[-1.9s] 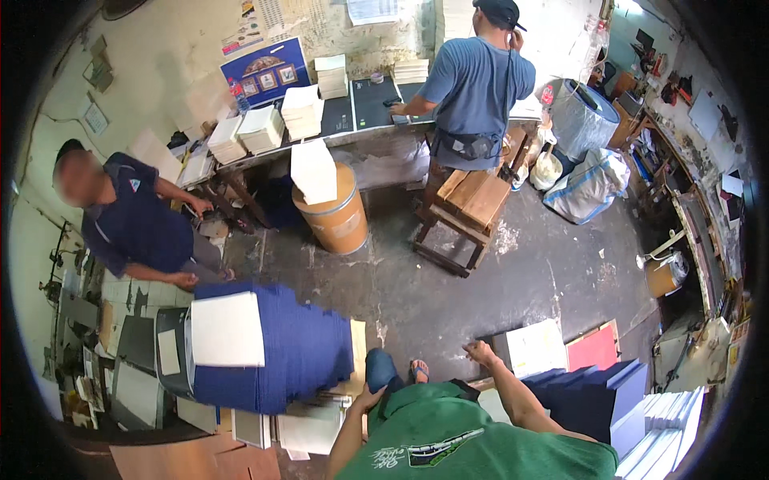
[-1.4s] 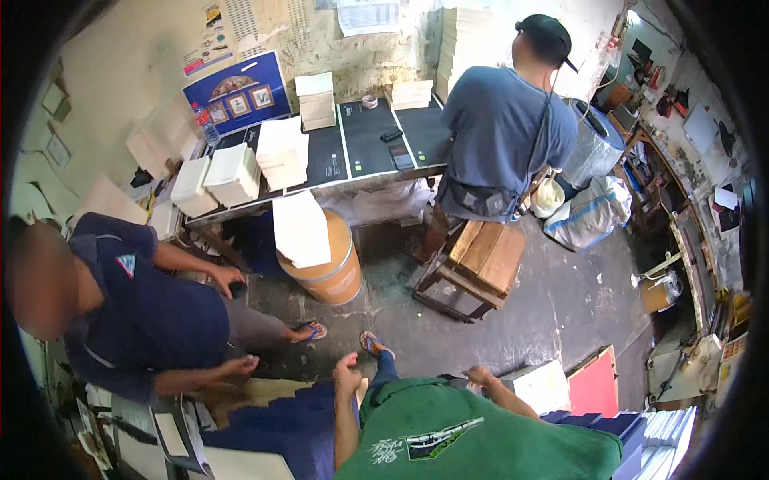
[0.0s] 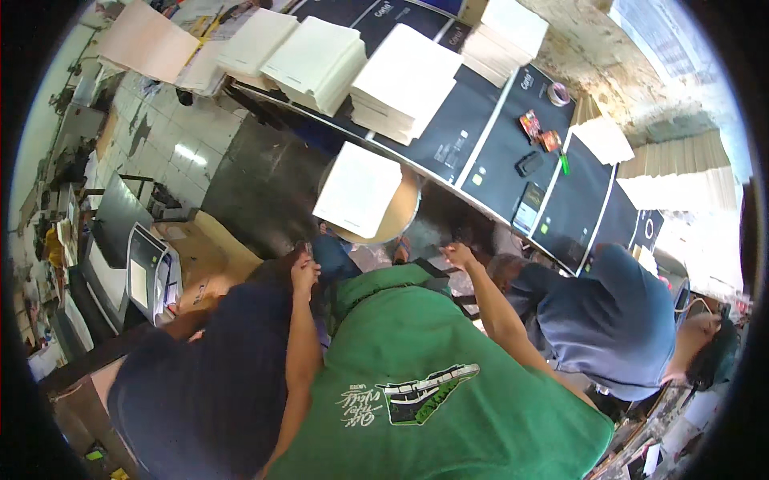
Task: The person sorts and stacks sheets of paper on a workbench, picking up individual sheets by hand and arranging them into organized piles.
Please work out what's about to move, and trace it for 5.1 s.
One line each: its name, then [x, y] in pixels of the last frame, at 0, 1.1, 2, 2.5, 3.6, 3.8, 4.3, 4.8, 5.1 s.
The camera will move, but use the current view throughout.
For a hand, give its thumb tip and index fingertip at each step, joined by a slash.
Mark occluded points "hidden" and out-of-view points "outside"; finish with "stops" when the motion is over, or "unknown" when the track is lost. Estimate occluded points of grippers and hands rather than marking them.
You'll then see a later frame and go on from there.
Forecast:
left hand: [314, 261]/[312, 257] [201, 163]/[203, 166] [210, 133]/[215, 142] [219, 107]/[225, 117] [226, 137]/[226, 145] [221, 142]/[222, 149] [228, 112]/[227, 122] [246, 95]/[246, 104] [252, 88]/[254, 96]
right hand: [440, 249]/[445, 254] [383, 258]/[389, 262] [278, 127]/[281, 152] [294, 180]/[294, 193] [453, 76]/[456, 107] [448, 71]/[451, 105] [412, 60]/[441, 77] [390, 62]/[415, 72] [492, 72]/[506, 89]

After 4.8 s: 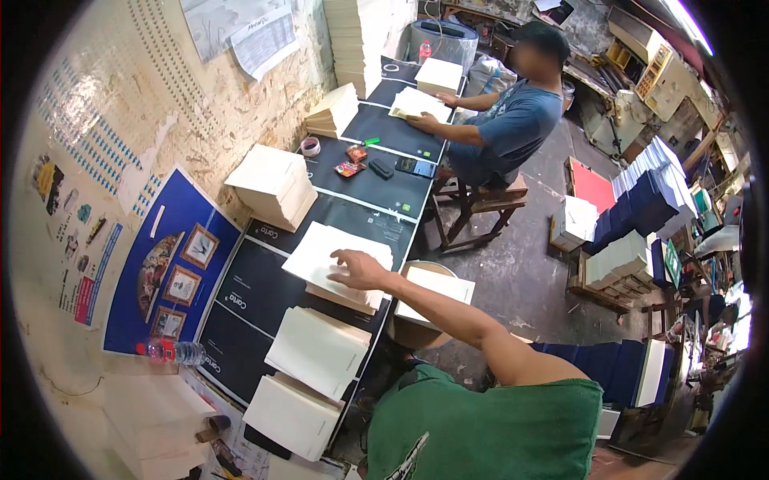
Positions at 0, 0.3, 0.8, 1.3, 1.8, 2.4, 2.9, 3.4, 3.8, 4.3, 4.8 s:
left hand: [343, 431]/[350, 431] [338, 422]/[344, 422] [299, 434]/[298, 424] [307, 388]/[297, 384] [333, 391]/[322, 396] stops
right hand: [332, 272]/[336, 252] [356, 177]/[362, 171] [326, 341]/[327, 345] [321, 305]/[323, 287] [336, 286]/[344, 273] [344, 274]/[341, 262] [350, 278]/[339, 265] [352, 280]/[341, 269] [345, 289]/[347, 269] [347, 283]/[337, 267] [345, 289]/[337, 268]

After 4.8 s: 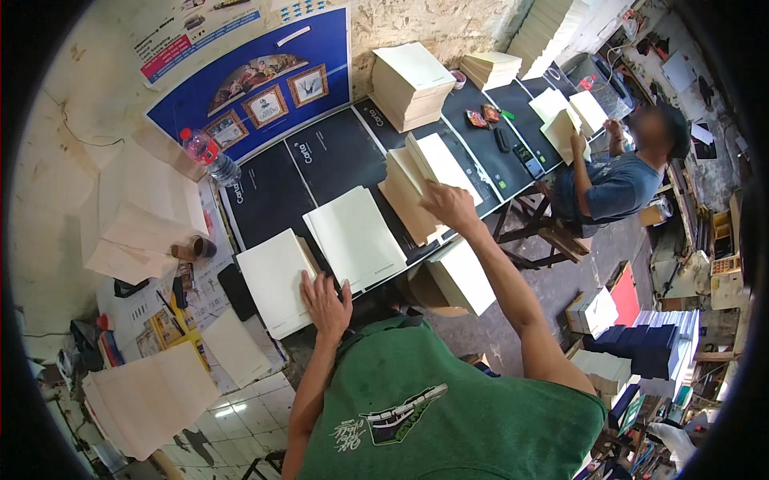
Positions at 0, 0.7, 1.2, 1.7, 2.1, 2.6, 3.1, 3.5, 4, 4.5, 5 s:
bundle of cream paper sheets: [424, 166] [425, 165] [355, 234] [341, 234] [282, 289] [292, 287] [238, 332] [237, 367] stops
left hand: [346, 284]/[330, 279] [345, 270]/[325, 276] [342, 270]/[332, 277] [274, 295]/[247, 301] [266, 293]/[267, 292] [282, 306]/[264, 299] [230, 338]/[223, 335] [226, 362]/[218, 363] [221, 342]/[202, 343] [317, 296]/[294, 283] [316, 296]/[296, 284]
right hand: [422, 206]/[427, 184] [442, 199]/[428, 171] [360, 301]/[361, 260] [360, 268]/[358, 256] [297, 340]/[273, 299] [325, 269]/[312, 256] [339, 268]/[329, 238] [421, 207]/[439, 194] [427, 204]/[440, 196] [422, 205]/[425, 188] [427, 203]/[422, 181]

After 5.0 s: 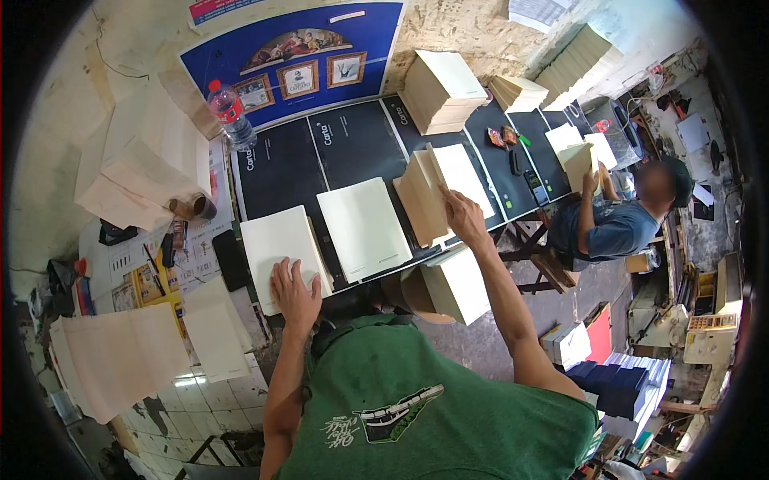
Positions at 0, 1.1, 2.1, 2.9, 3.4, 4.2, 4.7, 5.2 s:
bundle of cream paper sheets: [439, 178] [430, 182] [280, 264] [293, 278] [217, 315] [210, 336] stops
left hand: [315, 278]/[297, 262] [349, 250]/[331, 242] [254, 261]/[254, 261] [284, 290]/[264, 286] [212, 313]/[202, 303] [255, 275]/[233, 265] [232, 283]/[216, 279] [230, 334]/[218, 333]
right hand: [442, 206]/[442, 184] [428, 215]/[421, 203] [283, 320]/[263, 279] [306, 269]/[308, 257] [330, 263]/[317, 236] [397, 254]/[390, 253] [440, 204]/[452, 197] [441, 207]/[455, 203]

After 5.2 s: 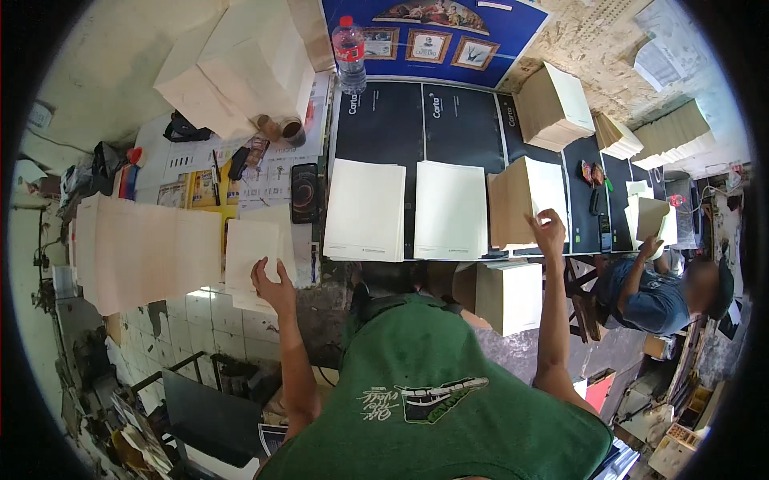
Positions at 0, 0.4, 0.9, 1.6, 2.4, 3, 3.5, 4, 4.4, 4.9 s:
left hand: [278, 262]/[265, 258] [274, 262]/[262, 259] [297, 227]/[281, 216] [328, 182]/[312, 163] [322, 193]/[307, 172] [321, 196]/[307, 180] [322, 194]/[308, 180] [317, 194]/[298, 178] [321, 195]/[305, 175] [317, 195]/[299, 176]
right hand: [528, 216]/[541, 218] [532, 216]/[540, 218] [544, 220]/[548, 204] [549, 214]/[552, 203] stops

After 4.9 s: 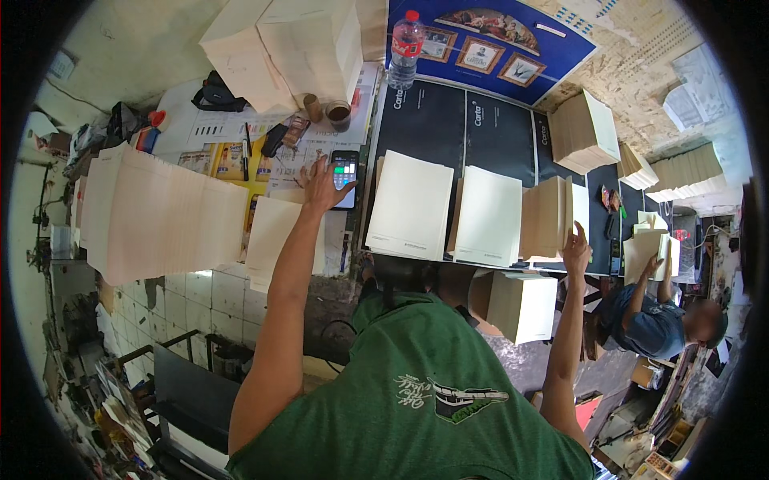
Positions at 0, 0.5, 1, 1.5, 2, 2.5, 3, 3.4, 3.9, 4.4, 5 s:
left hand: [353, 185]/[336, 164] [353, 186]/[334, 167] [352, 192]/[331, 173] [357, 223]/[340, 203] [341, 212]/[317, 199] [314, 203]/[294, 196] [323, 204]/[304, 194] [340, 221]/[324, 211] [345, 226]/[329, 215] [349, 223]/[333, 211] [372, 226]/[359, 209]
right hand: [571, 232]/[576, 220] [571, 232]/[576, 220] [571, 232]/[576, 221] [570, 232]/[575, 223] [569, 234]/[574, 224] [570, 232]/[570, 226] [552, 231]/[561, 227] [565, 235]/[569, 221] [552, 229]/[560, 225] [560, 231]/[562, 222] [552, 229]/[565, 216]

